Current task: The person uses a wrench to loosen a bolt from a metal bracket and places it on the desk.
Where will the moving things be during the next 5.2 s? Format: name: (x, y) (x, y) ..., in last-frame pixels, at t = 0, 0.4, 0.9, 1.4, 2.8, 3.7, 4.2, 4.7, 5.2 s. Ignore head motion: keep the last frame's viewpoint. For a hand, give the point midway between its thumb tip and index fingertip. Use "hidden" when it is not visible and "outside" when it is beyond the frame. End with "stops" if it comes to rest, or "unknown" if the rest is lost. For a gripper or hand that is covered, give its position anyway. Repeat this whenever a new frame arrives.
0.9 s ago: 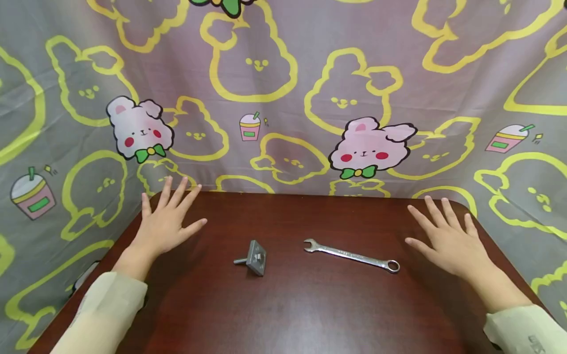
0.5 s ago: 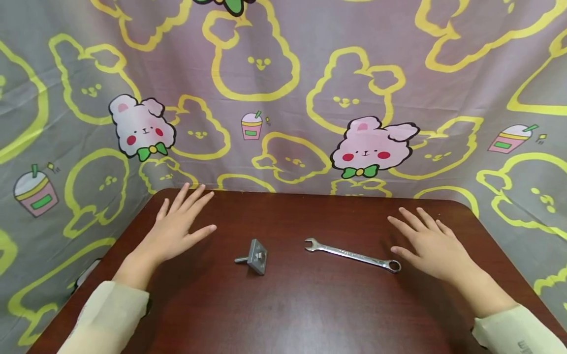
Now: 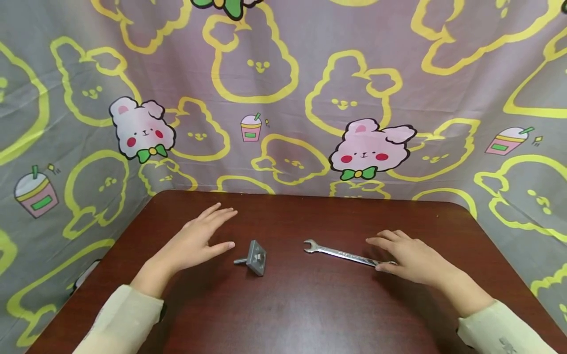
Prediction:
gray square metal bracket: (256, 258) (256, 258) (256, 258) (256, 257) (258, 260) (275, 243) (278, 240) (281, 238) (288, 254)
silver combination wrench: (350, 257) (350, 257) (350, 257) (348, 257) (346, 252) (330, 258) stops
silver hex bolt: (260, 258) (260, 258) (260, 258) (258, 257) (263, 260) (283, 242) (287, 237) (288, 236) (296, 254)
left hand: (234, 229) (244, 242) (251, 251) (254, 255) (257, 261) (274, 247) (276, 242) (279, 241) (286, 258)
right hand: (372, 255) (365, 266) (362, 264) (364, 263) (367, 262) (353, 270) (351, 269) (347, 270) (342, 258)

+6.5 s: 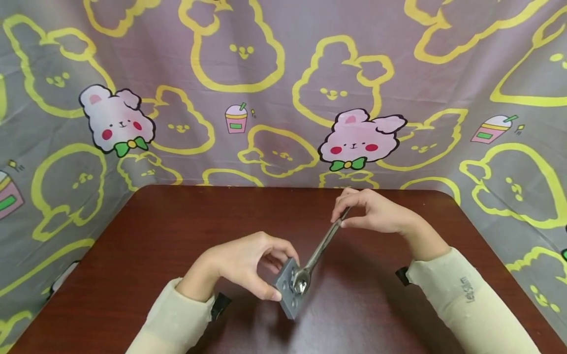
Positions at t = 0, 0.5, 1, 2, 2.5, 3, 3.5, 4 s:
gray square metal bracket: (290, 289) (284, 233) (276, 207) (275, 207) (281, 228) (285, 263) (286, 283) (287, 282)
silver combination wrench: (326, 241) (343, 217) (328, 227) (317, 227) (321, 229) (322, 237) (320, 240) (325, 235)
silver hex bolt: (300, 285) (289, 232) (280, 204) (282, 204) (288, 227) (295, 260) (296, 279) (296, 278)
left hand: (288, 283) (279, 237) (273, 213) (272, 212) (277, 231) (285, 262) (287, 278) (286, 276)
right hand: (337, 225) (359, 223) (342, 243) (328, 239) (335, 233) (333, 230) (328, 228) (337, 220)

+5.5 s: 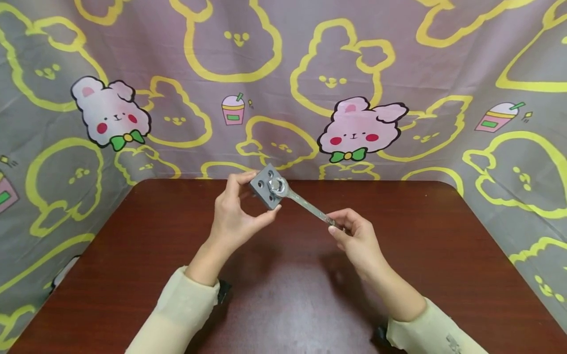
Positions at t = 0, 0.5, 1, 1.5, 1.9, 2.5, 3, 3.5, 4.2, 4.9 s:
gray square metal bracket: (268, 188) (272, 193) (279, 213) (288, 253) (293, 282) (286, 265) (284, 223) (278, 201) (279, 203) (281, 252)
silver combination wrench: (313, 209) (315, 212) (321, 217) (327, 231) (326, 241) (331, 230) (340, 215) (331, 219) (324, 218) (325, 233)
silver hex bolt: (276, 185) (279, 190) (284, 211) (297, 251) (303, 278) (294, 262) (289, 222) (283, 199) (284, 200) (289, 249)
left hand: (265, 193) (268, 200) (273, 217) (286, 253) (291, 277) (280, 264) (277, 230) (274, 209) (274, 211) (278, 251)
right hand: (328, 224) (330, 225) (337, 223) (343, 223) (339, 226) (348, 217) (359, 220) (348, 230) (340, 228) (342, 227)

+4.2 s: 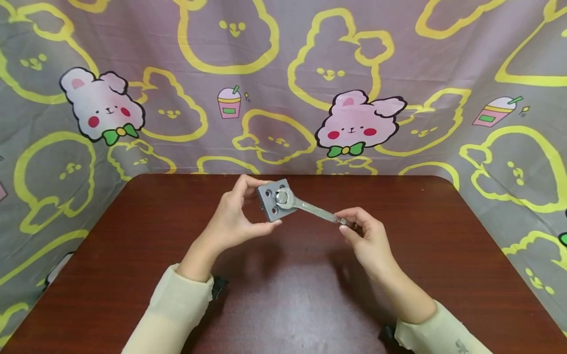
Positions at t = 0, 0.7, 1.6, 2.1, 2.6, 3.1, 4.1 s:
gray square metal bracket: (276, 200) (279, 249) (279, 276) (277, 231) (274, 202) (276, 204) (279, 248)
silver combination wrench: (322, 213) (323, 229) (318, 233) (341, 206) (332, 214) (327, 215) (325, 222)
silver hex bolt: (282, 197) (287, 246) (288, 273) (282, 229) (279, 200) (280, 202) (285, 245)
left hand: (272, 207) (276, 248) (277, 270) (270, 234) (269, 209) (269, 210) (275, 245)
right hand: (338, 223) (340, 223) (335, 215) (359, 207) (350, 222) (346, 223) (344, 214)

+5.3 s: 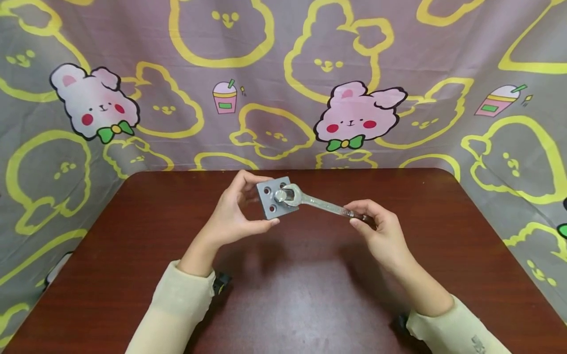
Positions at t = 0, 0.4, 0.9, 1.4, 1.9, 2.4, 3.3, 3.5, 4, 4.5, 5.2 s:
gray square metal bracket: (276, 198) (275, 197) (275, 197) (275, 202) (276, 228) (276, 245) (274, 219) stops
silver combination wrench: (330, 207) (329, 203) (338, 202) (336, 190) (327, 194) (323, 192) (351, 200) (355, 205) (356, 217) (352, 216) (364, 219)
silver hex bolt: (280, 196) (279, 195) (279, 195) (278, 200) (282, 226) (283, 243) (280, 218) stops
left hand: (270, 204) (268, 203) (268, 203) (268, 206) (270, 228) (272, 242) (268, 222) (270, 222) stops
right hand: (349, 215) (348, 214) (353, 213) (352, 211) (347, 207) (340, 204) (372, 207) (376, 211) (376, 217) (372, 218) (369, 211)

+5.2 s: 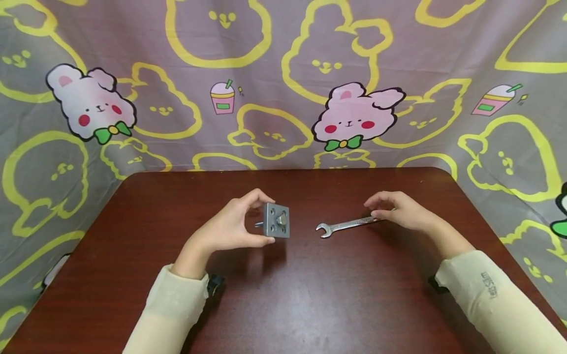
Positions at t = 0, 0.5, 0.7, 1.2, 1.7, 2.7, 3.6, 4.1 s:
silver hex bolt: (282, 219) (285, 217) (286, 217) (290, 218) (293, 219) (293, 216) (296, 221) (296, 216)
left hand: (273, 224) (276, 222) (277, 222) (282, 224) (284, 223) (284, 222) (288, 226) (286, 222)
right hand: (368, 210) (314, 218) (297, 219) (288, 221) (292, 221) (295, 223) stops

